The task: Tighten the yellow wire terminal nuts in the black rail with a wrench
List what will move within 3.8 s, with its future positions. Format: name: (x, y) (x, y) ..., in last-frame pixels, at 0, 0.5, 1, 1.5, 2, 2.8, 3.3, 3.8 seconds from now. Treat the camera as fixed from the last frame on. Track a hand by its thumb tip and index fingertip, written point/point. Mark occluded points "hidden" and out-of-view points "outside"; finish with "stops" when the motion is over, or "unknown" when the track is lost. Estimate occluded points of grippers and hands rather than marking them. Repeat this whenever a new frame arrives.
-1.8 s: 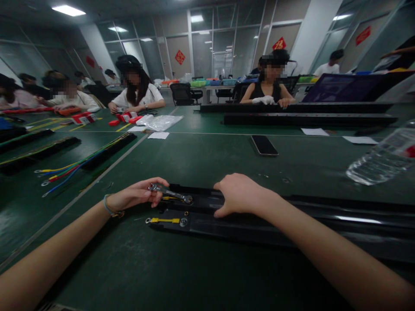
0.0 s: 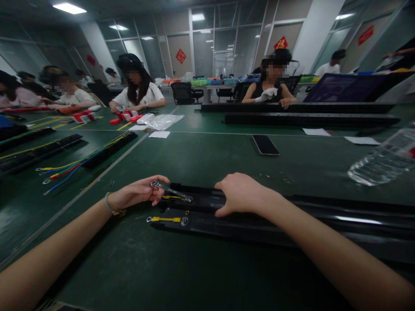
left hand: (151, 190)/(168, 182) (150, 194)/(161, 194) (149, 191)/(169, 179) (151, 186)/(162, 187) (151, 188)/(168, 181) stops

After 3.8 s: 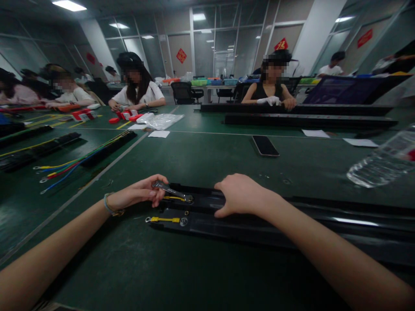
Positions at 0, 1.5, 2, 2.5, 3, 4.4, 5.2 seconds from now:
left hand: (158, 194)/(168, 184) (157, 192)/(160, 190) (157, 192)/(165, 184) (155, 192)/(158, 193) (155, 190)/(163, 189) (155, 191)/(165, 188) (155, 189)/(165, 186)

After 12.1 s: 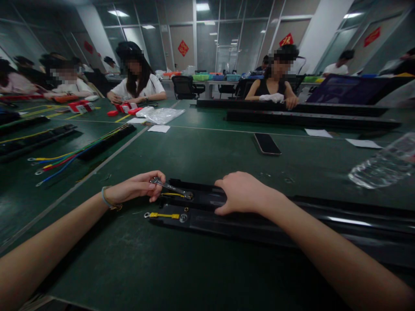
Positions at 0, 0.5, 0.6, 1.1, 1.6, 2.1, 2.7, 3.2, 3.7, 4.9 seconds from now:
left hand: (157, 185)/(165, 182) (159, 186)/(165, 183) (159, 186)/(165, 183) (159, 186)/(165, 183) (159, 186)/(165, 183) (158, 186)/(165, 183) (156, 188)/(159, 189) (154, 184)/(164, 179) (153, 185)/(161, 184) (152, 185)/(161, 185)

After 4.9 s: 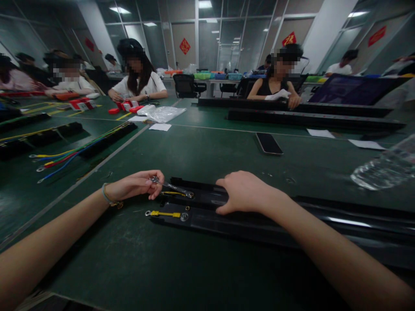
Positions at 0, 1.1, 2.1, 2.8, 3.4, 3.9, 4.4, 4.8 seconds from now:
left hand: (153, 183)/(162, 183) (157, 185)/(165, 182) (160, 184)/(166, 183) stops

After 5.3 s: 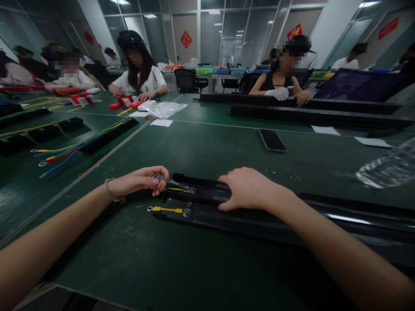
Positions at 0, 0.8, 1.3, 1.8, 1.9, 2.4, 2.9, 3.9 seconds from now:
left hand: (161, 182)/(169, 179) (159, 184)/(163, 185) (158, 178)/(168, 172) (157, 183)/(165, 182) (157, 183)/(165, 183) (156, 179)/(168, 172) (156, 182)/(164, 182) (158, 174)/(163, 172)

